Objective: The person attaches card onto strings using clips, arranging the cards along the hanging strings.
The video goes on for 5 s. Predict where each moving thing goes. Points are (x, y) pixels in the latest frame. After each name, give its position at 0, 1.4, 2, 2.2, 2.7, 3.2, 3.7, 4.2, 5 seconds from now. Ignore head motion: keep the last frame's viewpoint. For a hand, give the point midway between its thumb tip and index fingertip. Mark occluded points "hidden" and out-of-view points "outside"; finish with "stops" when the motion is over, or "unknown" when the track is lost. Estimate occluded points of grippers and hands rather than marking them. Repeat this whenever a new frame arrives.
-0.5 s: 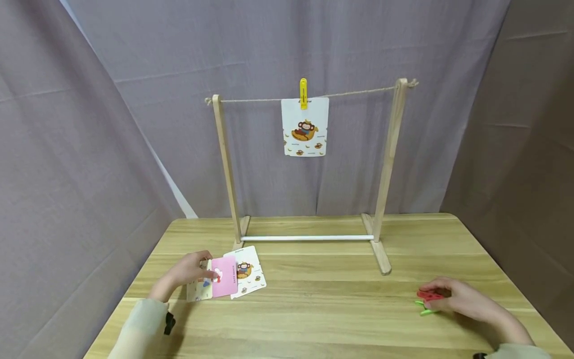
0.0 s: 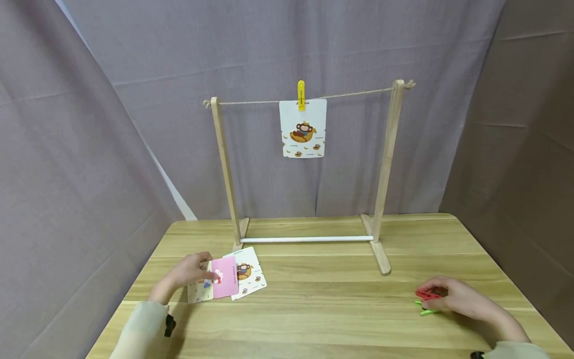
pink and yellow cartoon card: (213, 279) (221, 273) (222, 263) (223, 260) (223, 257) (221, 250) (222, 239) (218, 227) (219, 201)
red clothespin: (430, 293) (430, 266) (428, 262) (428, 260) (427, 257) (424, 256) (421, 253) (414, 256) (412, 255)
left hand: (227, 271) (228, 265) (230, 255) (230, 253) (229, 250) (227, 245) (226, 234) (221, 223) (221, 198)
right hand: (429, 295) (429, 267) (427, 262) (427, 260) (428, 254) (424, 249) (422, 248) (413, 249) (413, 249)

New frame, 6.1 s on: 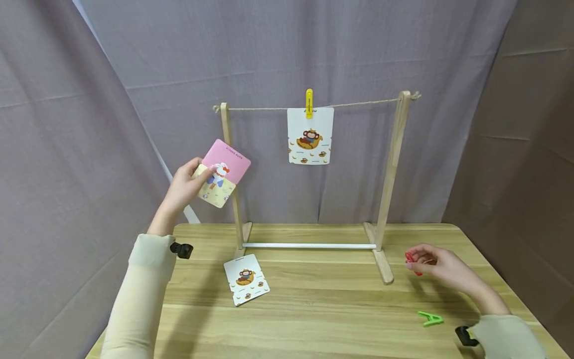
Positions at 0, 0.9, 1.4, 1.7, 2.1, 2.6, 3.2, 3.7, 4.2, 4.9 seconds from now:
pink and yellow cartoon card: (221, 174) (229, 154) (236, 148) (243, 145) (244, 142) (250, 142) (251, 142) (251, 142) (254, 142) (257, 141)
red clothespin: (413, 262) (412, 264) (413, 266) (413, 267) (409, 264) (407, 247) (396, 224) (384, 198) (374, 180) (358, 156)
left hand: (224, 171) (231, 153) (238, 146) (243, 143) (246, 141) (250, 140) (252, 140) (253, 139) (256, 140) (258, 140)
right hand: (414, 257) (415, 258) (417, 260) (416, 261) (414, 260) (413, 241) (407, 219) (397, 194) (388, 176) (371, 154)

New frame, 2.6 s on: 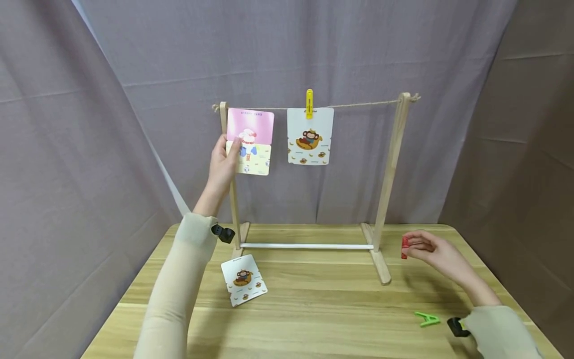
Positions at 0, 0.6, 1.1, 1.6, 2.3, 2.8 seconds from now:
red clothespin: (404, 247) (395, 225) (383, 199) (374, 181) (358, 157) hidden
right hand: (410, 242) (406, 219) (396, 195) (388, 177) (371, 155) unknown

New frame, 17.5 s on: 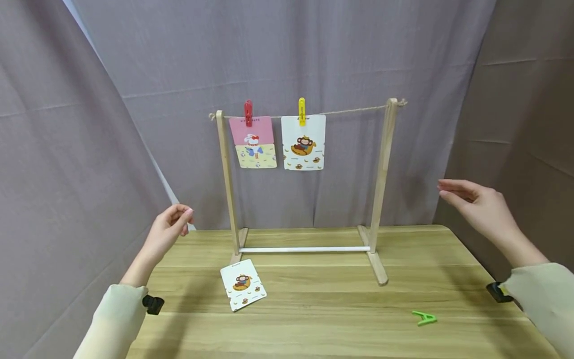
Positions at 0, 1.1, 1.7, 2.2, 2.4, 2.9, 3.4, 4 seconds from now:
left hand: (203, 213) (209, 238) (210, 250) (211, 260) (211, 266) (211, 273) (222, 269) (230, 266)
right hand: (447, 188) (443, 219) (437, 232) (438, 243) (438, 247) (441, 259) (438, 267) (436, 270)

